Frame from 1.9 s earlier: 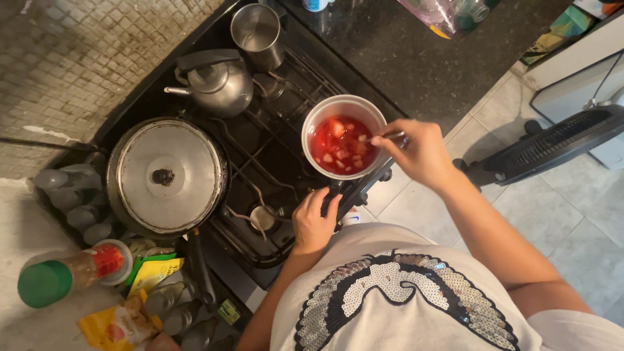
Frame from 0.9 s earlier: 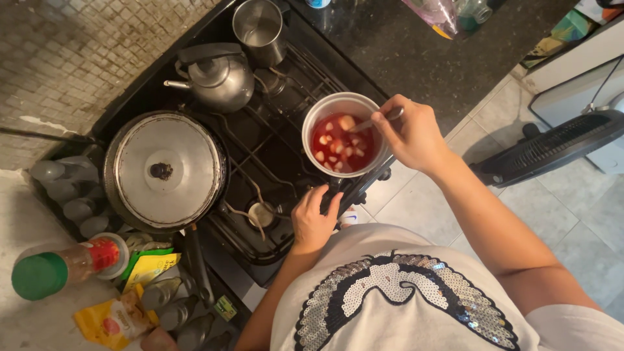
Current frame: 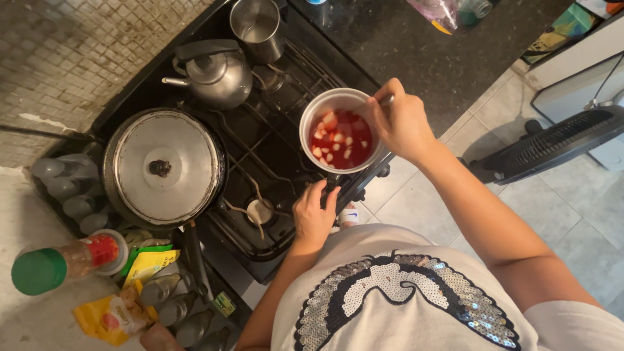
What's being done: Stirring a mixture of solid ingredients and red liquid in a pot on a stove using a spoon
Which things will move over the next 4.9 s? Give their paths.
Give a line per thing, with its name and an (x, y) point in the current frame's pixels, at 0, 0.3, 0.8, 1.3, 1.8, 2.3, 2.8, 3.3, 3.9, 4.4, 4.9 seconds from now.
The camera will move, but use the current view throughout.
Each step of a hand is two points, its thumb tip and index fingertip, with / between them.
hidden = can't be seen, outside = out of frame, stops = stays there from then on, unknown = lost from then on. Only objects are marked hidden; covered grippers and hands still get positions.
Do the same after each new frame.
metal spoon: (371, 110) (355, 125) (345, 112) (370, 112) (365, 119) (365, 112) (366, 117) (363, 117) (356, 119) (359, 110) (369, 106)
right hand: (368, 103)/(375, 100) (357, 124)/(358, 116) (340, 109)/(345, 105) (364, 106)/(369, 105) (364, 112)/(371, 111) (370, 106)/(374, 106) (368, 110)/(377, 111) (367, 108)/(375, 111) (358, 115)/(363, 115) (361, 101)/(366, 104) (376, 91)/(382, 93)

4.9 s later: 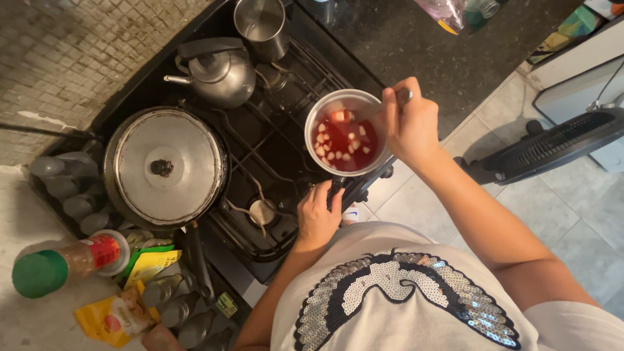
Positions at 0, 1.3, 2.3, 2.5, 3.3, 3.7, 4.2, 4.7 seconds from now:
metal spoon: (376, 107) (368, 107) (373, 113) (370, 108) (379, 116) (374, 106) (367, 139) (372, 123)
right hand: (384, 92)/(390, 95) (377, 91)/(379, 96) (379, 100)/(384, 104) (378, 95)/(380, 100) (386, 103)/(390, 105) (384, 94)/(387, 99) (375, 122)/(378, 123) (376, 112)/(381, 111)

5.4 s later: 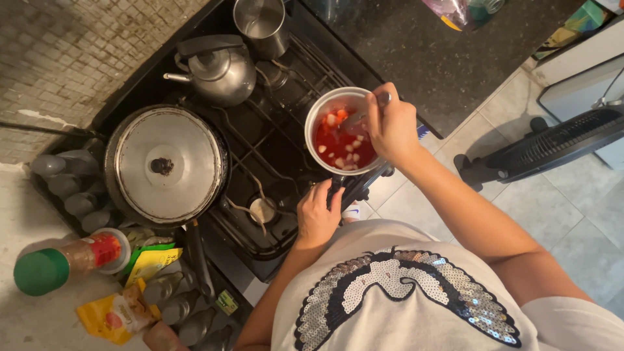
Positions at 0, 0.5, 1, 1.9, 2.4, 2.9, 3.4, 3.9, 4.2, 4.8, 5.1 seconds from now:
metal spoon: (364, 112) (359, 104) (376, 102) (378, 115) (356, 137) (361, 150) (385, 130) (369, 153) (388, 132) (389, 140) (373, 138)
right hand: (369, 97)/(371, 102) (367, 88)/(369, 93) (391, 92)/(391, 91) (374, 120)/(381, 115) (354, 143)/(355, 138) (368, 157)/(367, 154) (392, 134)/(393, 131) (378, 155)/(378, 152) (391, 136)/(393, 134) (391, 141)/(393, 138) (370, 140)/(371, 136)

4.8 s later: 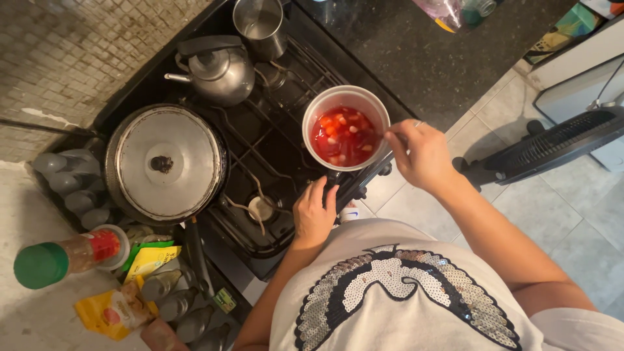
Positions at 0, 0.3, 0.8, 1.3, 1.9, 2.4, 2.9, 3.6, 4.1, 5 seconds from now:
metal spoon: (384, 136) (368, 134) (373, 128) (366, 155) (360, 142) (381, 131) (376, 136) (373, 140) (352, 138) (370, 103)
right hand: (386, 136)/(388, 133) (366, 135)/(367, 132) (379, 131)/(382, 130) (370, 149)/(372, 148) (361, 150)/(362, 145) (383, 135)/(384, 132) (386, 142)/(384, 139) (377, 145)/(378, 141) (354, 145)/(356, 139) (365, 91)/(373, 88)

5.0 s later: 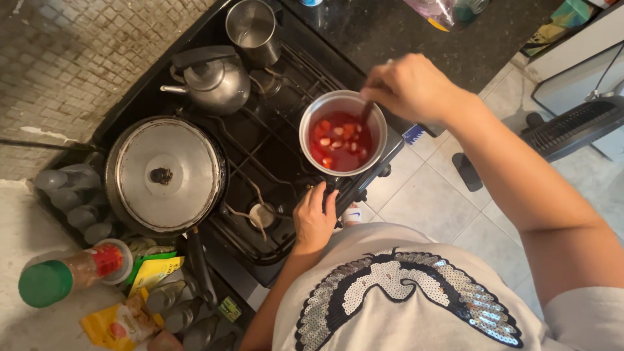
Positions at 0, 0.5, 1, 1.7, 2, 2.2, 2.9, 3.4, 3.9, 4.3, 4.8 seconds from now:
metal spoon: (368, 109) (350, 107) (333, 104) (346, 110) (379, 132) (361, 159) (355, 150) (376, 129) (371, 151) (358, 141) (369, 129)
right hand: (361, 97)/(370, 94) (305, 139)/(312, 132) (327, 85)/(336, 86) (336, 109)/(340, 104) (387, 131)/(390, 130) (365, 163)/(368, 159) (360, 156)/(360, 152) (382, 131)/(385, 128) (372, 150)/(375, 148) (359, 139)/(361, 134) (374, 133)/(378, 130)

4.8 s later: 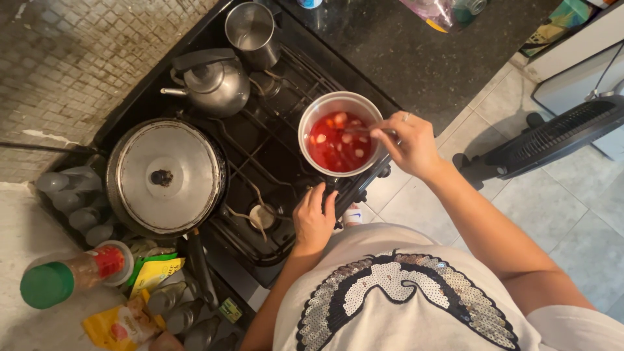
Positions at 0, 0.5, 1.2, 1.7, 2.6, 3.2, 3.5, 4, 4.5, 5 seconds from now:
metal spoon: (368, 130) (361, 160) (370, 120) (366, 119) (364, 116) (365, 119) (368, 121) (354, 124) (346, 116) (360, 106)
right hand: (372, 134)/(376, 131) (365, 159)/(366, 156) (368, 113)/(376, 111) (365, 115)/(372, 108) (361, 110)/(367, 107) (361, 110)/(368, 106) (367, 115)/(374, 109) (350, 123)/(357, 117) (350, 117)/(355, 111) (357, 100)/(359, 96)

